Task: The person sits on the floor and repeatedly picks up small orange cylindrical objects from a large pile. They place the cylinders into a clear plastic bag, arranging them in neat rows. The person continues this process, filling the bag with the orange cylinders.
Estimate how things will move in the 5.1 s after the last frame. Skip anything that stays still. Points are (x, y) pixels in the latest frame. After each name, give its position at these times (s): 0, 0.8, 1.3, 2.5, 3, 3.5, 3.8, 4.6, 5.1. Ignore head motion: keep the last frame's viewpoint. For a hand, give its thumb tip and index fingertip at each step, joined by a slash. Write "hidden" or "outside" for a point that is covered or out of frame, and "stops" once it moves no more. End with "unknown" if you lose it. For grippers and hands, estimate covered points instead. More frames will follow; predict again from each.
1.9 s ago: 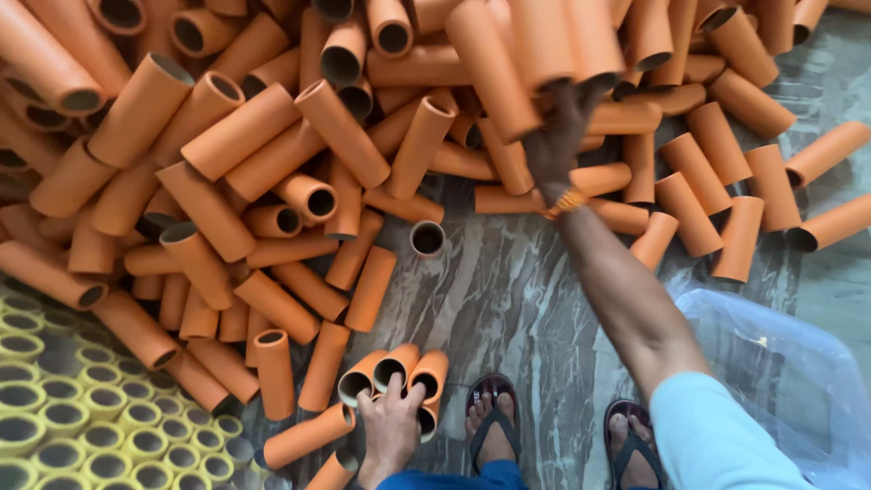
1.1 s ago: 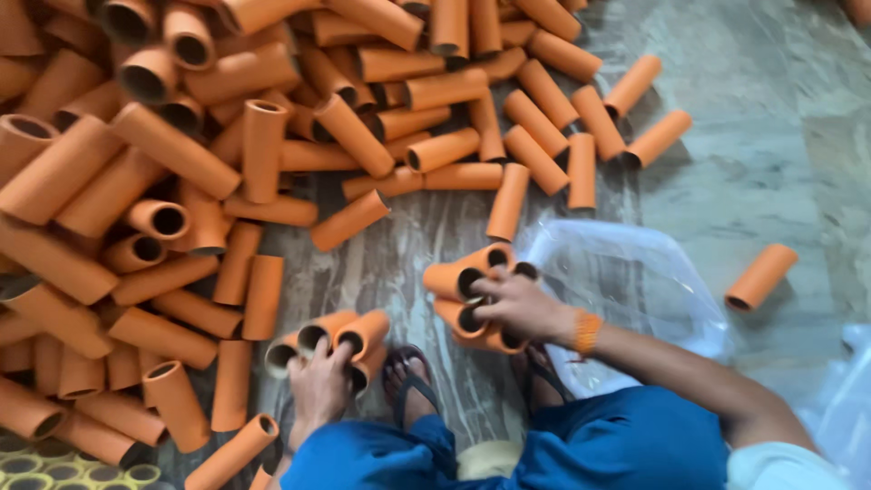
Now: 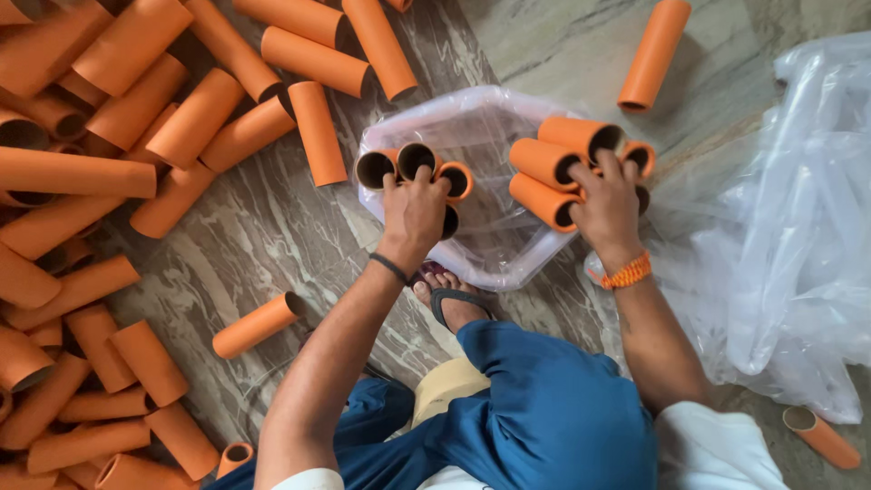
bunch of orange tubes: (415, 184) (444, 184) (435, 182) stops
bunch of orange tubes: (578, 166) (549, 178) (530, 176) stops
left hand: (435, 198)/(441, 194) (468, 234)/(473, 215) (414, 229)/(408, 218) (389, 167)/(361, 148) (381, 154)/(367, 146) (381, 180)/(367, 162) (402, 243)/(382, 230) (383, 240)/(361, 202) (389, 228)/(364, 189)
right hand: (582, 199)/(573, 173) (527, 231)/(538, 203) (590, 228)/(593, 217) (576, 144)/(597, 128) (585, 134)/(597, 118) (615, 152)/(628, 150) (599, 207)/(621, 196) (548, 185)/(565, 135) (533, 202)/(550, 143)

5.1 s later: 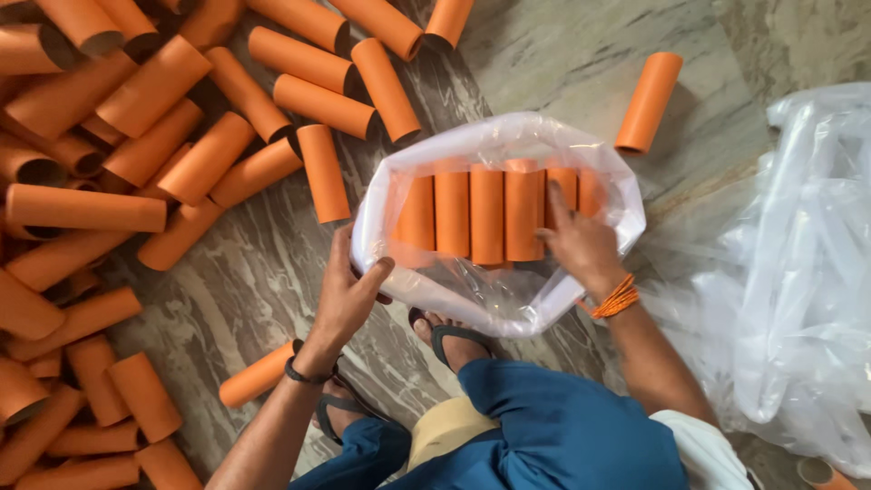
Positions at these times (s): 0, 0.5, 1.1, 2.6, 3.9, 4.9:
clear plastic bag: (497, 225) (496, 194) (500, 206) (565, 194) (272, 295) (272, 295)
orange tube: (648, 102) (648, 102) (648, 102) (648, 102) (648, 102) (411, 108)
orange tube: (259, 374) (259, 374) (259, 374) (259, 374) (259, 374) (193, 396)
left hand: (389, 247)/(365, 206) (396, 245)/(367, 204) (391, 248)/(359, 206) (378, 168)/(372, 149) (426, 252)/(394, 212) (271, 371)/(209, 368)
right hand: (534, 220)/(552, 162) (502, 226)/(514, 167) (455, 232)/(466, 183) (763, 180)/(780, 157) (552, 224)/(556, 187) (488, 137)/(476, 99)

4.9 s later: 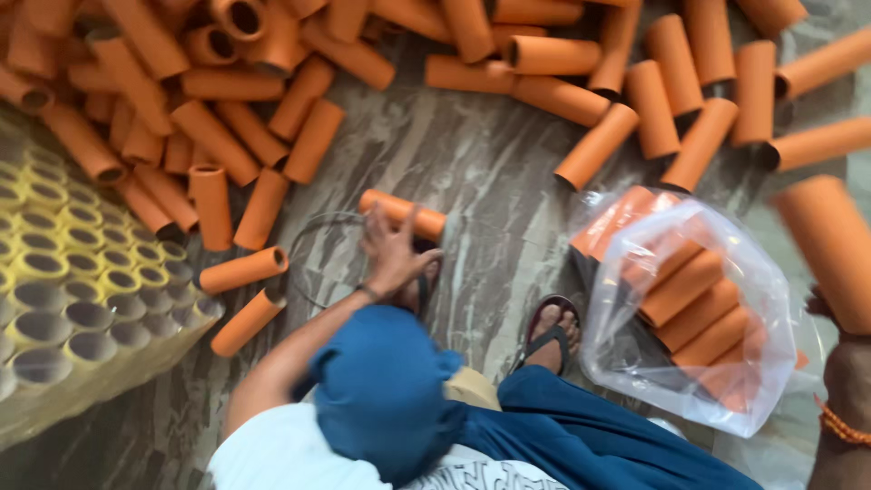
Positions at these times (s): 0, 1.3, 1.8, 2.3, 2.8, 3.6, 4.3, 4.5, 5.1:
orange tube: (830, 252) (291, 221) (247, 216) hidden hidden hidden hidden hidden hidden
orange tube: (406, 215) (257, 344) (225, 339) hidden hidden hidden hidden hidden hidden
bunch of orange tubes: hidden hidden (232, 330) (272, 289) (310, 286) (268, 245) (285, 215) (297, 239) (347, 218)
bunch of orange tubes: hidden hidden (199, 204) (176, 247) (163, 90) (458, 139) (412, 130) (411, 147) (431, 167)
left hand: (440, 257)/(415, 210) (266, 365)/(260, 358) (225, 362)/(210, 345) (260, 297)/(217, 298) (293, 307)/(297, 297) (228, 259)/(246, 248) (267, 218)/(272, 208) (278, 252)/(281, 239) (326, 256)/(334, 243)
right hand: (849, 316)/(869, 290) (286, 183)/(287, 155) (246, 187)/(243, 175) (243, 231)/(239, 213) (222, 88)/(228, 86) (501, 157)/(503, 133) (455, 180)/(450, 147) (450, 201)/(453, 166) (461, 211)/(487, 186)

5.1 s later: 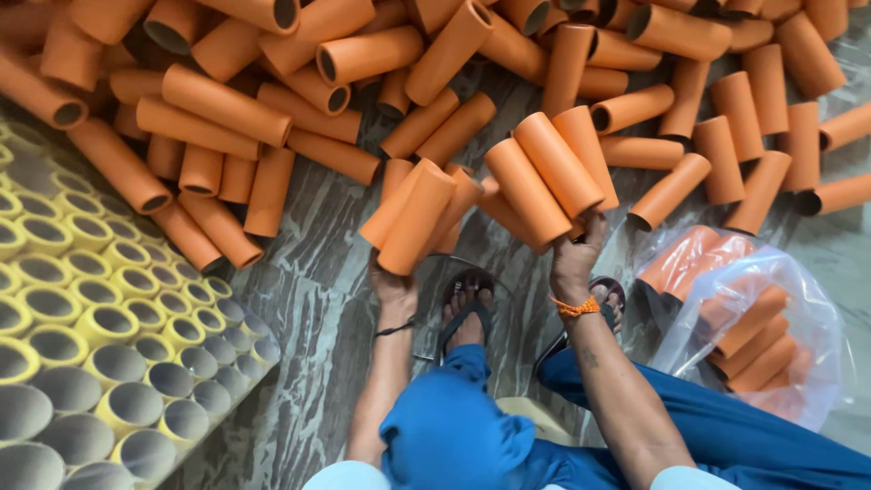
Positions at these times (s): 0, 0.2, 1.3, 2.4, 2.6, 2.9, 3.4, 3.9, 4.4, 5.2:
clear plastic bag: (749, 327) (749, 327) (749, 327) (749, 327) (749, 327) (749, 327) (710, 356) (807, 389) (795, 394) (773, 385)
bunch of orange tubes: (418, 214) (423, 211) (412, 206) (789, 317) (731, 319) (720, 305) stops
bunch of orange tubes: (547, 177) (544, 196) (587, 256) outside (853, 433) stops
left hand: (379, 249)/(384, 234) (393, 246)/(395, 233) (433, 233)/(438, 232) (776, 387)/(791, 376) (710, 385)/(736, 384) (758, 359)/(786, 331) (768, 265)/(711, 256) (805, 283)/(809, 265) (758, 263)/(738, 257) (767, 403)/(797, 405)
right hand: (553, 221)/(584, 199) (549, 238)/(574, 221) (558, 275)/(555, 259) (785, 426)/(818, 434) (706, 395)/(722, 392) (807, 489)/(799, 480) (804, 425)/(790, 413) (870, 476)/outside outside outside

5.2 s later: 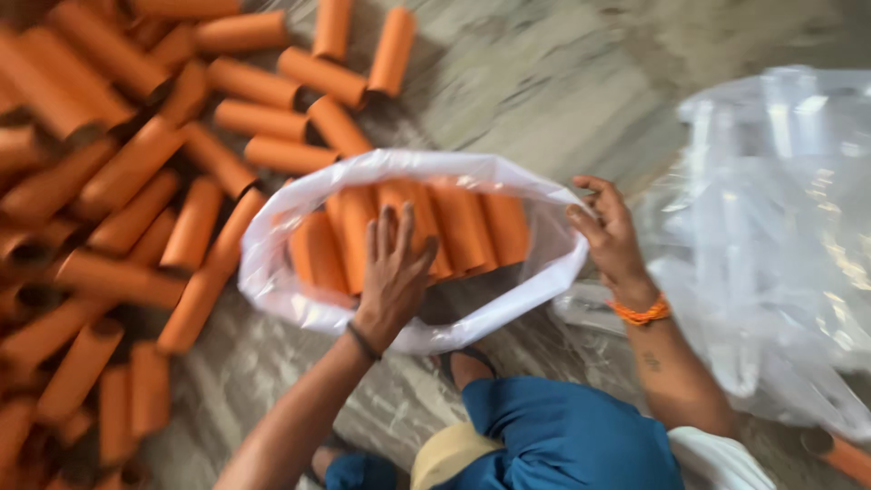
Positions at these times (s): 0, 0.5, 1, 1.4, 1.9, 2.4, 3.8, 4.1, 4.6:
clear plastic bag: (415, 252) (397, 256) (421, 248) (414, 244) (407, 246) (417, 232) (378, 161) stops
bunch of orange tubes: hidden hidden hidden hidden hidden hidden (58, 422) (58, 422) (85, 433)
left hand: (428, 268)/(438, 240) (510, 279)/(516, 227) (388, 278)/(397, 251) (521, 280)/(530, 250) (516, 253)/(519, 217) (243, 288)/(240, 274) (91, 461)/(58, 459) (128, 442)/(114, 410) (130, 451)/(122, 444)
right hand: (562, 212)/(566, 184) (557, 211)/(562, 188) (564, 195)/(568, 170) (560, 201)/(565, 175) (550, 218)/(560, 179) (557, 184)/(549, 156) (193, 255)/(158, 233) (170, 333)/(118, 317) (148, 298)/(132, 300)

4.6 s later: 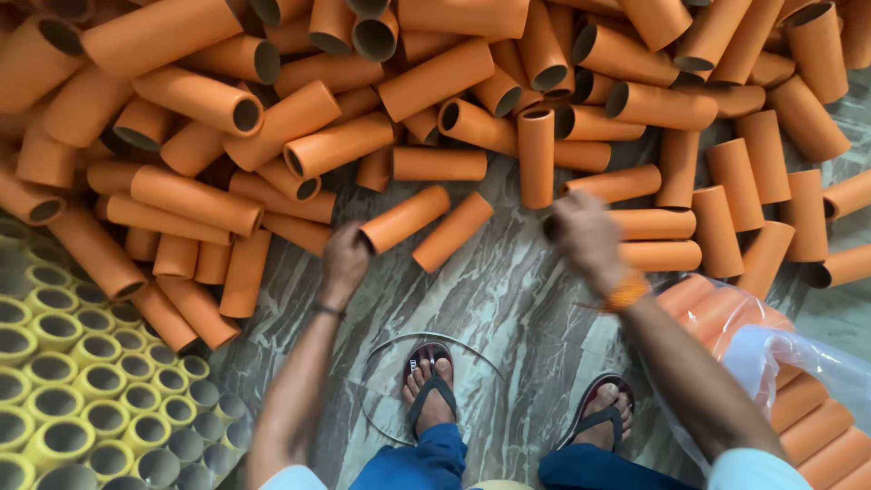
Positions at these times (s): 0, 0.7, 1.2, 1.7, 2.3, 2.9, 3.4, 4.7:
bunch of orange tubes: (406, 219) (511, 272) (361, 200) (390, 217) (403, 222) (484, 210) (453, 240) (441, 391)
bunch of orange tubes: hidden (449, 198) (416, 119) (520, 208) (475, 140) (612, 207) (700, 19) (577, 415)
left hand: (362, 233)/(364, 221) (480, 284)/(479, 275) (326, 207)/(304, 173) (359, 240)/(335, 214) (362, 242)/(359, 225) (448, 234)/(452, 221) (414, 282)/(415, 265) (456, 360)/(456, 354)
right hand: (563, 224)/(559, 212) (497, 193)/(498, 190) (458, 87)/(458, 84) (558, 222)/(558, 201) (531, 157)/(534, 134) (650, 261)/(631, 246) (659, 80)/(701, 42) (574, 430)/(562, 422)

